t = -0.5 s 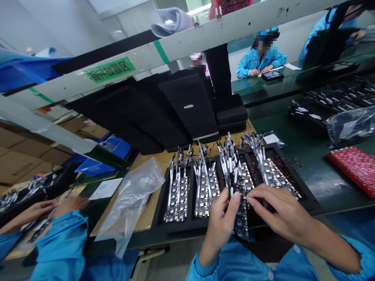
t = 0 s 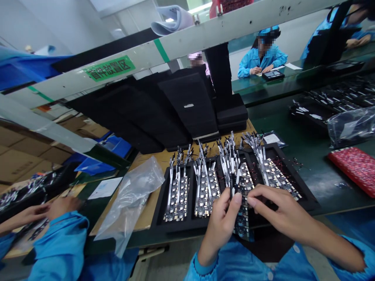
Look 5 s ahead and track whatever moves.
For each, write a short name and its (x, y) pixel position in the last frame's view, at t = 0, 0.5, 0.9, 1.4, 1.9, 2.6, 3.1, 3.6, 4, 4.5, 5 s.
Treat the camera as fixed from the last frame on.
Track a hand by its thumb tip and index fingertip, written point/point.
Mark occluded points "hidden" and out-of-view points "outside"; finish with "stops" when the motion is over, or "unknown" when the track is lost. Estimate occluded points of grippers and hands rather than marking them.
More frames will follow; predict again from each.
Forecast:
circuit board strip with ribbon cables: (241, 211) (241, 205) (242, 205) (238, 206) (238, 204) (239, 204) (238, 204) (239, 204) (239, 205) (241, 205) (242, 204)
right hand: (249, 201)/(248, 204) (248, 203)/(248, 210) (247, 204)/(247, 212) (257, 198)/(253, 195) (305, 161)/(305, 164) (302, 156)/(302, 155) (306, 155)/(304, 155) (306, 156)/(302, 154) (280, 180)/(274, 174) (254, 196)/(251, 182) (254, 195)/(249, 181)

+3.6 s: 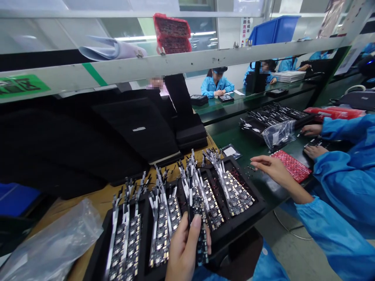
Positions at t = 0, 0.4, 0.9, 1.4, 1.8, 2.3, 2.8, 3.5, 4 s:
left hand: (199, 222)/(203, 230) (199, 221)/(203, 225) (201, 220)/(205, 222) (202, 220)/(206, 223) (204, 220)/(208, 224) (205, 220)/(208, 225) (205, 220)/(210, 221) (205, 220)/(211, 219) (202, 225)/(210, 217)
right hand: (252, 163)/(250, 162) (232, 191)/(229, 186) (212, 215)/(207, 201) (212, 214)/(205, 200) (213, 215)/(205, 202) (214, 216)/(202, 200) (214, 216)/(199, 201) (214, 216)/(200, 201) (211, 217)/(209, 212)

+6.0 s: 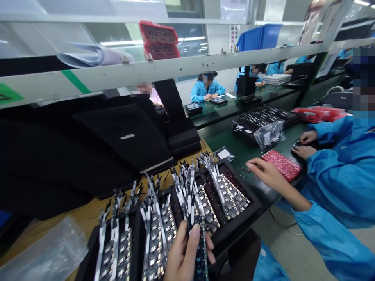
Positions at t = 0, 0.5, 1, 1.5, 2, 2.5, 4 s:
left hand: (198, 233)/(203, 237) (199, 229)/(203, 237) (198, 232)/(202, 234) (198, 231)/(203, 233) (197, 228)/(198, 227) (198, 229)/(201, 227) (197, 231)/(202, 229)
right hand: (249, 167)/(245, 169) (251, 170)/(250, 170) (250, 169)/(250, 171) (237, 194)/(236, 195) (213, 220)/(214, 221) (207, 220)/(208, 223) (206, 228)/(204, 232)

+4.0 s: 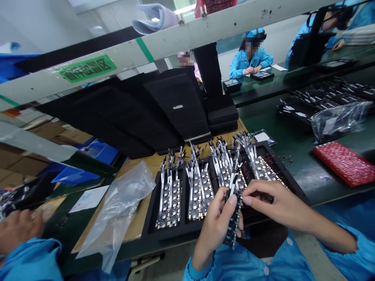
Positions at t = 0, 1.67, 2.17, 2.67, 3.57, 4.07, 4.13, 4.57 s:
circuit board strip with ribbon cables: (234, 210) (240, 197) (234, 195) stops
right hand: (244, 200)/(241, 202) (247, 178)/(245, 182) (294, 150)/(293, 149) (291, 152)/(290, 151) (267, 185)/(262, 183) (253, 201)/(251, 202) (251, 203)/(249, 204) (245, 203)/(244, 208)

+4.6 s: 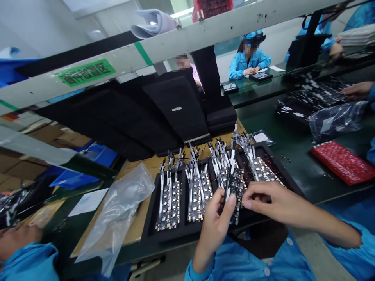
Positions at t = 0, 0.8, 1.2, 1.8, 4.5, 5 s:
left hand: (234, 199)/(236, 204) (236, 200)/(238, 205) (237, 201)/(239, 206) (234, 199)/(237, 202) (232, 197)/(231, 200) (229, 197)/(229, 200)
right hand: (244, 204)/(243, 209) (244, 203)/(246, 210) (245, 202)/(245, 210) (239, 202)/(239, 209) (282, 150)/(279, 150) (285, 162)/(278, 162)

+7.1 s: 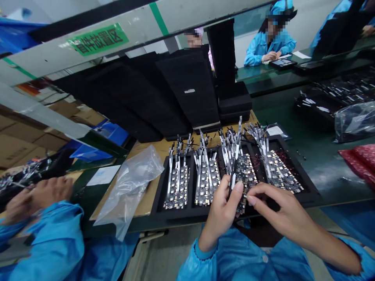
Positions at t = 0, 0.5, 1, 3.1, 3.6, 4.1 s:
right hand: (249, 199)/(247, 199) (249, 199)/(247, 199) (248, 201)/(246, 205) (296, 157)/(293, 154) (300, 152)/(297, 150) (291, 147)/(289, 143)

